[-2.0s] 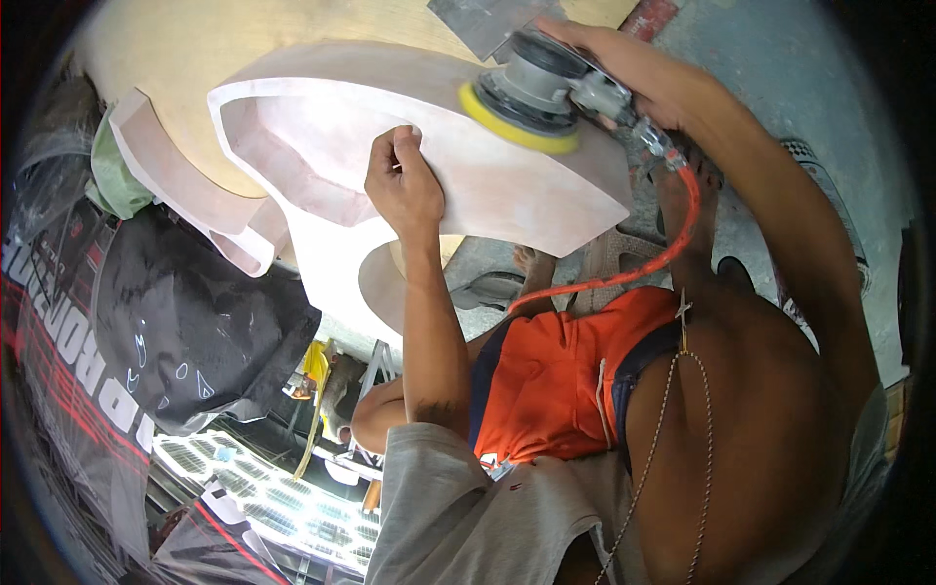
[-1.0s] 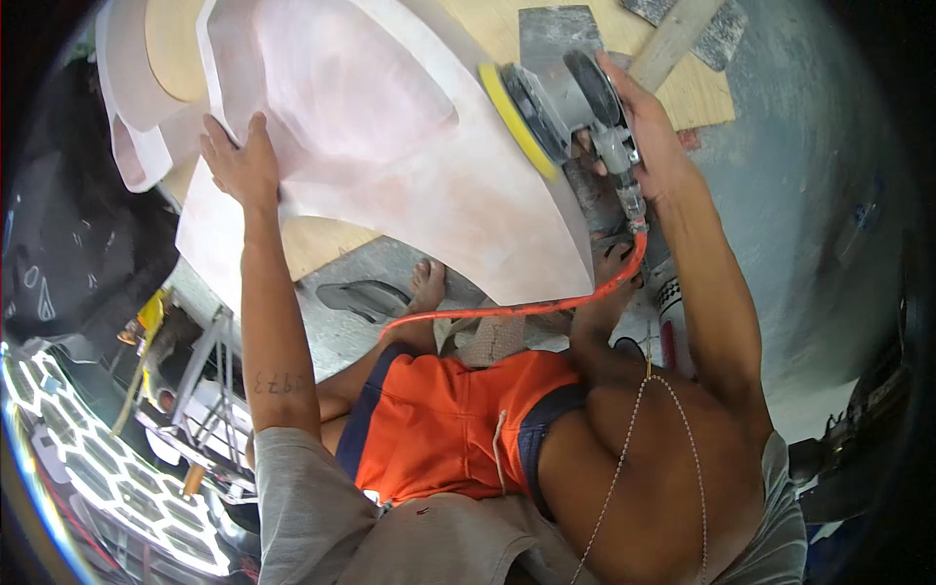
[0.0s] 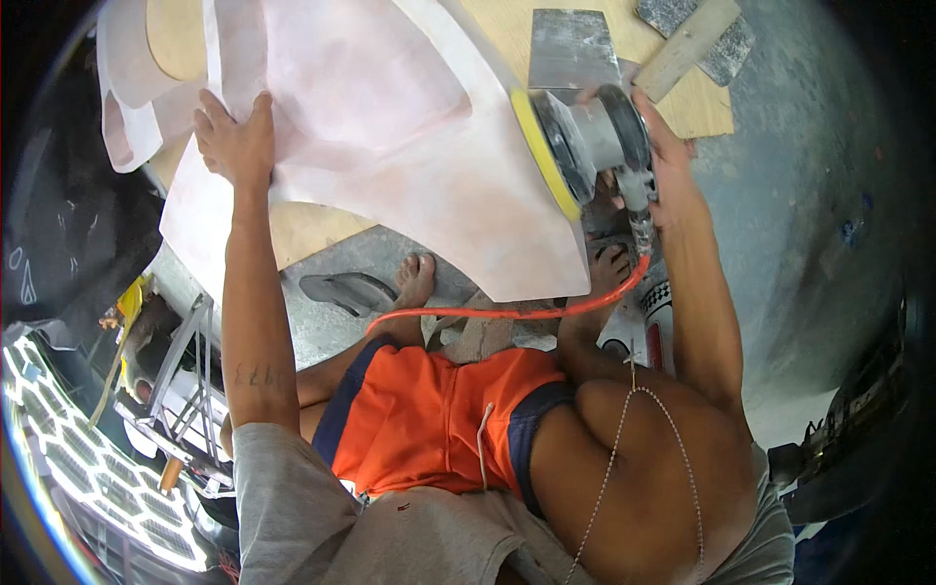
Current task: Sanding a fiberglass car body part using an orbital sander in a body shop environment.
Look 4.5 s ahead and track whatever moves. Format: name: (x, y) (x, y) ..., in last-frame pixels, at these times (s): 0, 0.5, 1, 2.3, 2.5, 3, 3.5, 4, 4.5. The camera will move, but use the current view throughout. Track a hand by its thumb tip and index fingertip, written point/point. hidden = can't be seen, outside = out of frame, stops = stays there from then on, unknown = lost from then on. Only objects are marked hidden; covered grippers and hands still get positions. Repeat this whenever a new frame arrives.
orbital sander with yellow pad: (584, 142) (597, 139) (573, 82) (601, 178) (600, 130) outside (613, 108) (579, 97) (546, 39)
orange air hose: (534, 313) (534, 313) (534, 313) (527, 389) (491, 410) (498, 313) (508, 334) (488, 338) (474, 311)
right hand: (635, 91)/(583, 106) (641, 86)/(585, 95) (618, 32)/(559, 46) (651, 150)/(612, 179) (662, 106)/(620, 127) unknown

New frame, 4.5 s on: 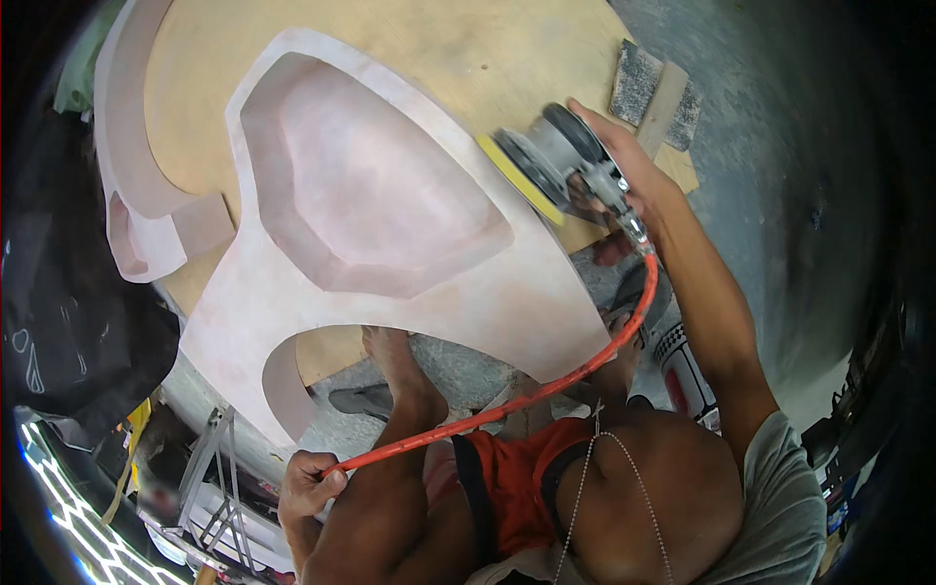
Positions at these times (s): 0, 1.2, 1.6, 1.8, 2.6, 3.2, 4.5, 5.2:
orbital sander with yellow pad: (547, 158) (361, 13) (488, 102) (544, 168) (518, 138) (485, 121) hidden outside
orange air hose: (526, 399) (442, 269) (515, 361) (527, 400) (520, 385) (491, 371) (501, 347) (421, 414)
left hand: (341, 473)/(335, 489) (314, 468)/(326, 482) (312, 487)/(314, 495) (308, 480)/(313, 487) (331, 478)/(336, 483) (315, 501)/(314, 497) (404, 523)/(408, 513) (234, 546)/(229, 526)
right hand: (567, 102)/(548, 144) outside (507, 48)/(496, 91) (568, 117)/(551, 155) (545, 82)/(528, 123) (509, 77)/(495, 113) unknown

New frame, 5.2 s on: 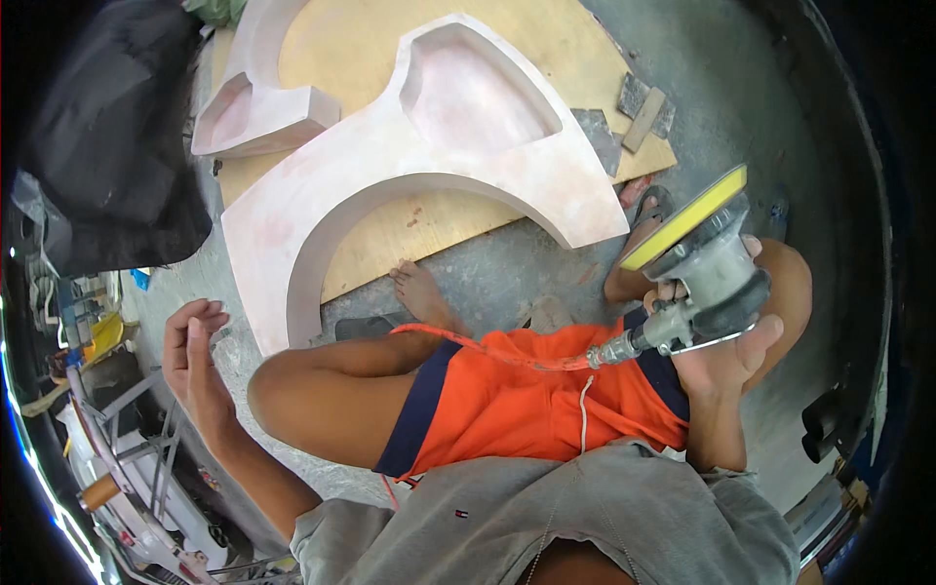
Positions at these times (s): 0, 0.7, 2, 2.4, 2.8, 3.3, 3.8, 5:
orbital sander with yellow pad: (708, 266) (657, 240) (633, 255) (643, 253) (614, 239) (564, 237) (533, 248) (520, 246)
left hand: (198, 325)/(207, 307) (583, 229)/(599, 186) (588, 259)/(601, 235) (611, 240)/(612, 209) (600, 216)/(589, 207) (536, 204)/(531, 203) (511, 215)/(503, 217) (501, 212)/(488, 211)
right hand: (788, 326)/(738, 235) (684, 318)/(686, 224) (692, 295)/(662, 227) (704, 282)/(662, 239) (657, 244)/(620, 236) (575, 266)/(569, 235) (528, 266)/(530, 225) (507, 281)/(511, 258)

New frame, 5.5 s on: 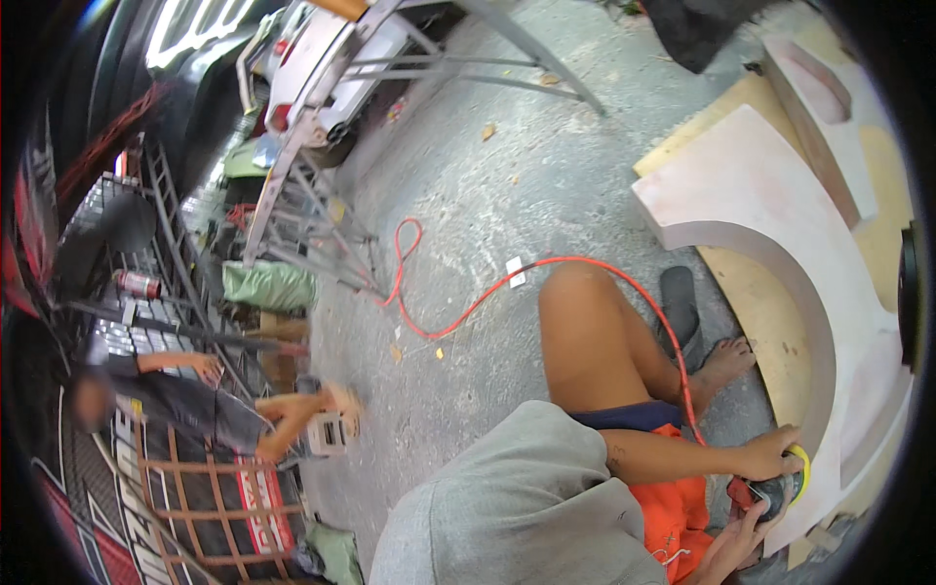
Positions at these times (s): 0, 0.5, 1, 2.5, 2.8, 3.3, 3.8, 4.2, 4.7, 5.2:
orbital sander with yellow pad: (772, 486) (740, 480) (750, 520) (726, 480) (723, 481) (735, 451) (733, 439) stops
large pinkish-white fiberglass fender: (856, 329) (856, 329) (856, 329) (856, 329) (856, 329) (856, 329) (856, 329) (856, 329) (811, 286) (830, 282)
left hand: (794, 468)/(794, 450) (763, 465)/(759, 457) (768, 517)/(762, 502) (757, 469)/(752, 459) (755, 457)/(754, 453) (769, 418)/(748, 407) (783, 369)/(772, 381) (779, 326)/(782, 340) (768, 286)/(770, 294) (787, 263)/(799, 249)
right hand: (766, 503)/(783, 488) (723, 486)/(752, 478) (748, 512)/(761, 502) (710, 481)/(730, 474) (709, 487)/(731, 479) (726, 453)/(748, 441) (725, 453)/(736, 447) (801, 430)/(821, 411) (837, 235)/(855, 247) (845, 217)/(862, 213)

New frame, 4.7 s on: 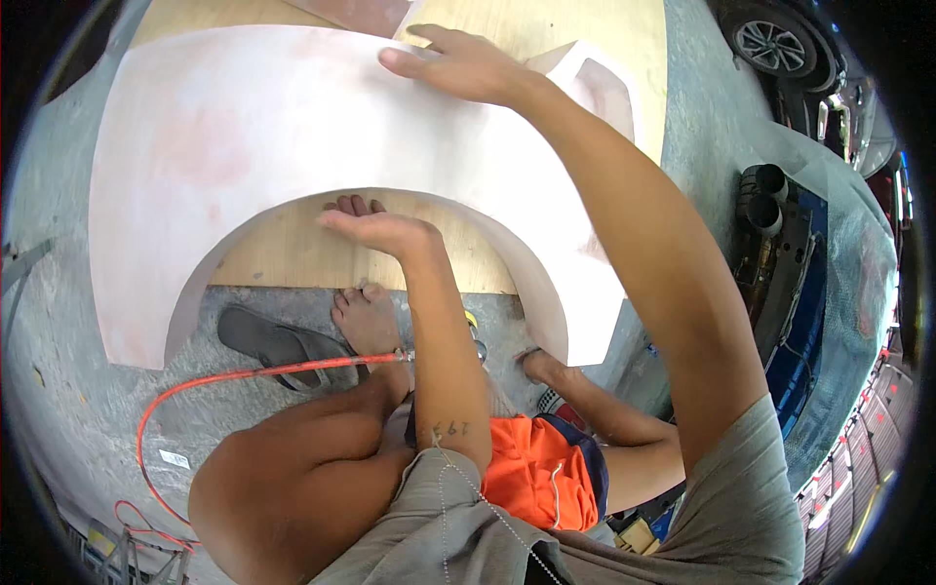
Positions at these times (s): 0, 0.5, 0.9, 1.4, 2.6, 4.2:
orbital sander with yellow pad: (475, 341) (475, 341) (475, 341) (475, 341) (475, 341) (453, 337)
large pinkish-white fiberglass fender: (380, 132) (408, 119) (621, 43) (620, 113) (515, 109) (480, 154)
left hand: (319, 220)/(334, 197) (310, 233)/(318, 153) unknown
right hand: (376, 62)/(423, 34) (376, 43)/outside unknown

